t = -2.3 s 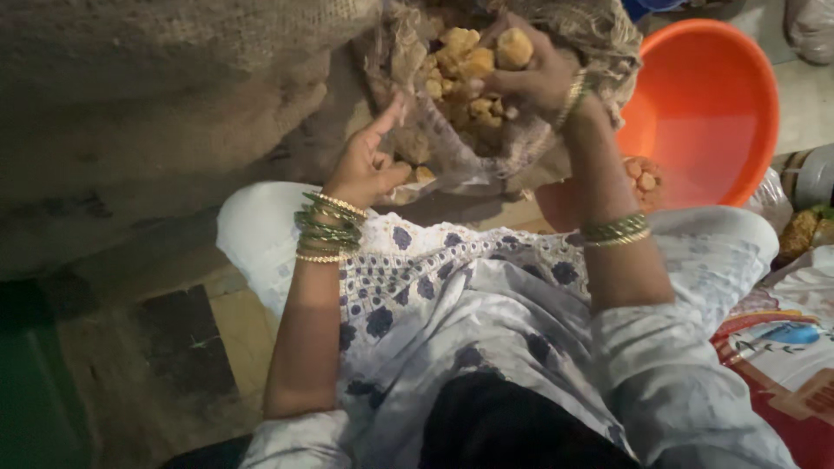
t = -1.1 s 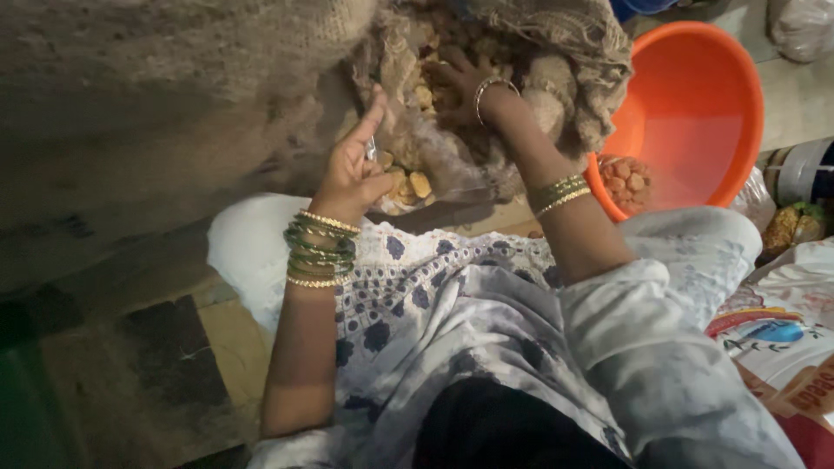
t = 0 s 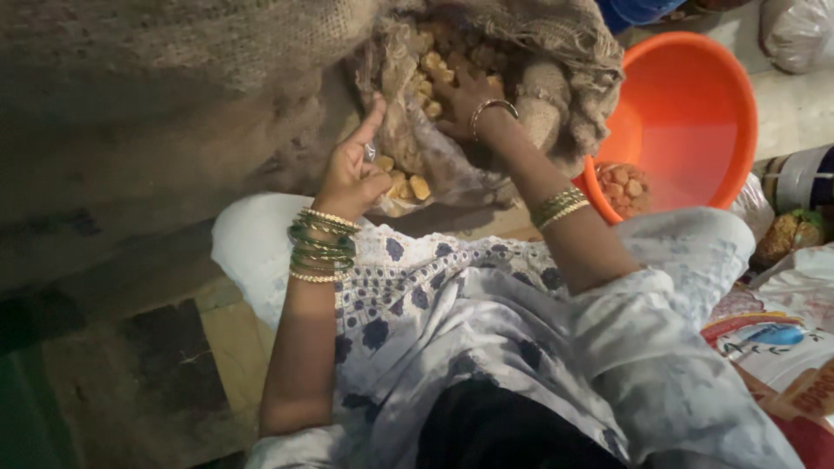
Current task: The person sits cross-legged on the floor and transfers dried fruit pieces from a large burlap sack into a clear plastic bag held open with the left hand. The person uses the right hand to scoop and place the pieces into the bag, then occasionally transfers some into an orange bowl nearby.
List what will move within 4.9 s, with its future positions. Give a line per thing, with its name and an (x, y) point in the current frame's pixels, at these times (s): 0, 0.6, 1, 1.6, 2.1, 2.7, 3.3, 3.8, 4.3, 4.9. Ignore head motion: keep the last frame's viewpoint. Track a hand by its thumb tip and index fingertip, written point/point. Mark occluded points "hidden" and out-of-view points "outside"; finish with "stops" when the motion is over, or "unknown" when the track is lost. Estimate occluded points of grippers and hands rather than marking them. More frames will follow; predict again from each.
handful of dried fruit pieces: hidden hidden hidden hidden hidden (505, 92) (411, 155) hidden hidden hidden
left hand: (386, 181)/(379, 100) (386, 179)/(378, 100) (383, 181)/(379, 101) (383, 176)/(376, 101) (385, 176)/(379, 99) (401, 183)/(395, 110) (402, 181)/(390, 103) (395, 186)/(384, 111) stops
right hand: (439, 128)/(431, 81) (439, 124)/(434, 96) (444, 129)/(439, 108) (449, 136)/(435, 115) (457, 149)/(444, 125) (517, 70)/(505, 61) (432, 140)/(435, 127) (475, 79)/(471, 47) (445, 130)/(441, 100) (448, 138)/(430, 91)

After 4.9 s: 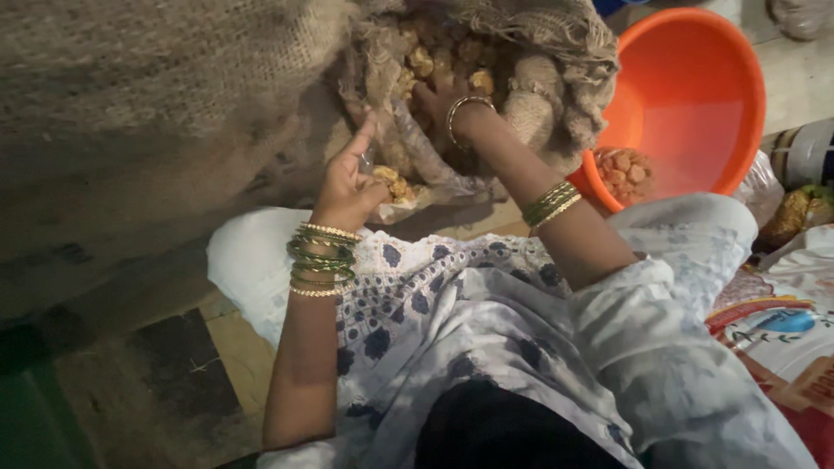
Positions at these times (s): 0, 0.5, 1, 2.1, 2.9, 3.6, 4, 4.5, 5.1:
handful of dried fruit pieces: hidden hidden hidden hidden hidden hidden hidden (469, 79) (398, 170)
right hand: (440, 136)/(418, 89) (441, 156)/(416, 110) (441, 140)/(418, 120) (439, 158)/(418, 130) (458, 138)/(443, 108) (461, 142)/(462, 125) (478, 143)/(459, 130) (459, 125)/(445, 73) (459, 95)/(442, 76)

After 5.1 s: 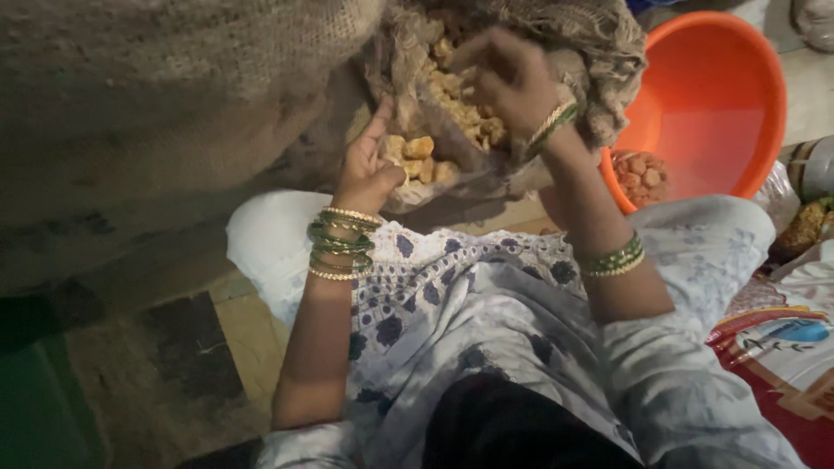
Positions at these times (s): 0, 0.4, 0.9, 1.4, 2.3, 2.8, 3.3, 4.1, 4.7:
left hand: (401, 172)/(389, 99) (399, 174)/(388, 100) (401, 176)/(391, 102) (400, 171)/(391, 99) (401, 173)/(393, 100) (399, 175)/(391, 104) (397, 176)/(389, 103) (400, 169)/(389, 102) (381, 154)/(366, 65)
right hand: (481, 84)/(465, 64) (449, 117)/(451, 66) (437, 98)/(443, 26) (453, 81)/(435, 57) (449, 117)/(430, 92) (444, 109)/(424, 90) (463, 109)/(466, 41) (427, 155)/(413, 135) (497, 183)/(503, 182)

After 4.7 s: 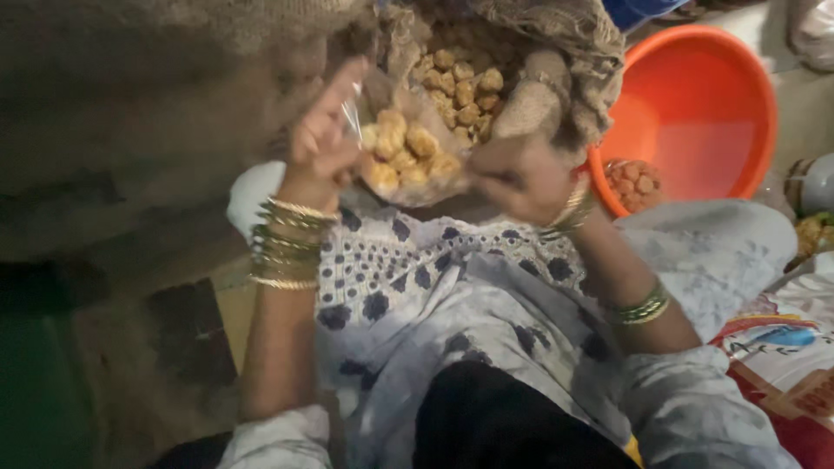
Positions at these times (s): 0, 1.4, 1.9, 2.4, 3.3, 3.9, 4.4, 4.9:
clear plastic bag of dried fruit: (407, 151) hidden (663, 131) (619, 176) (625, 156) stops
left hand: (366, 146)/(352, 65) (542, 277)/(548, 253) (670, 348)/(679, 356) (590, 327)/(545, 338) (554, 202)/(575, 216) outside (715, 425)/(757, 419) (596, 284)/(605, 251)

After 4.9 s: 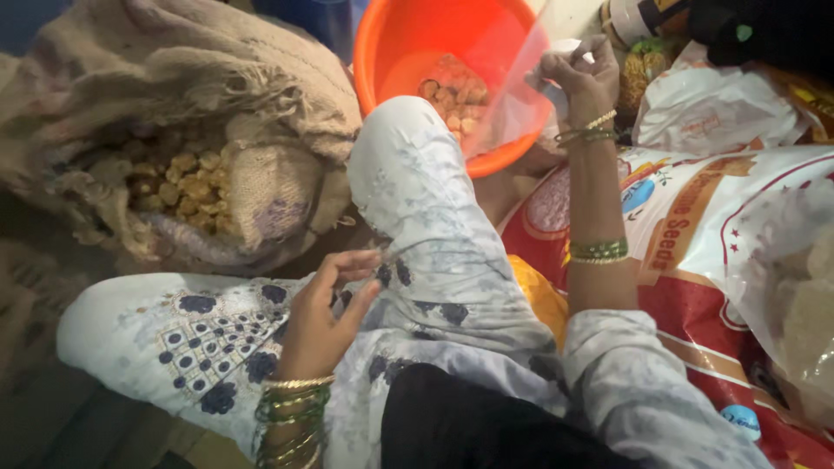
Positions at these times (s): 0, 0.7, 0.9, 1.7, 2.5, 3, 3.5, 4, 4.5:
empty clear plastic bag: (516, 94) (285, 218) (253, 276) (246, 302) (318, 247) (347, 213) (352, 204) (228, 312) (142, 344)
left hand: (378, 287)/(370, 253) (216, 276)/(228, 271) (181, 305)/(191, 307) (195, 306)/(174, 315) outside (343, 434)/(252, 428) (265, 279)/(305, 252) (151, 346)/(162, 338) (172, 338)/(175, 352)
right hand: (548, 56)/(577, 50) (313, 165)/(313, 134) (292, 214)/(291, 195) (278, 291)/(273, 260) (318, 215)/(302, 169) (360, 178)/(342, 132) (395, 138)/(376, 131) (309, 199)/(286, 165) (214, 382)/(197, 333)

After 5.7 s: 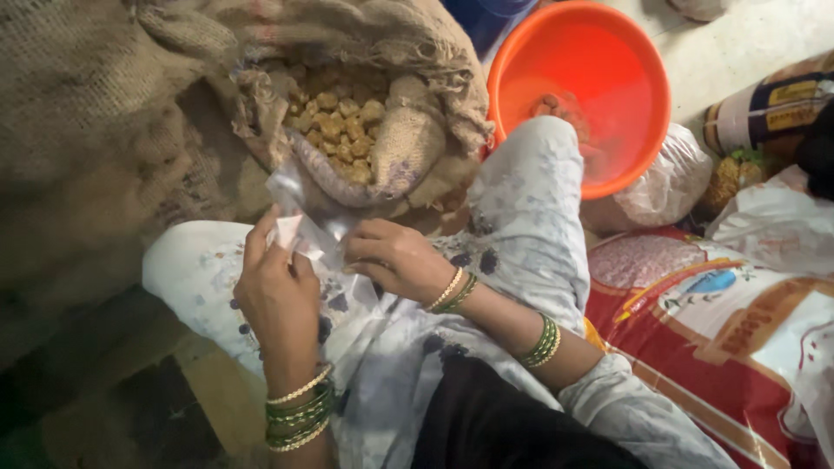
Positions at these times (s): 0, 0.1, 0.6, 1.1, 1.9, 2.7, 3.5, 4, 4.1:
empty clear plastic bag: (317, 237) (317, 224) (310, 197) (347, 210) (330, 218) (264, 224) (284, 202) (267, 211) (266, 212)
left hand: (297, 252)/(296, 206) (292, 248)/(293, 197) (293, 206)/(297, 143) (425, 292)/(435, 232) (299, 277)/(279, 200) (231, 299)/(194, 222) (256, 256)/(246, 179) (218, 277)/(204, 200) (220, 281)/(203, 204)
right hand: (351, 268)/(349, 254) (359, 259)/(355, 240) (388, 209)/(368, 203) (314, 228)/(288, 181) (389, 194)/(374, 192) (417, 229)/(397, 194) (362, 178)/(348, 148) (339, 159)/(314, 122) (343, 164)/(318, 130)

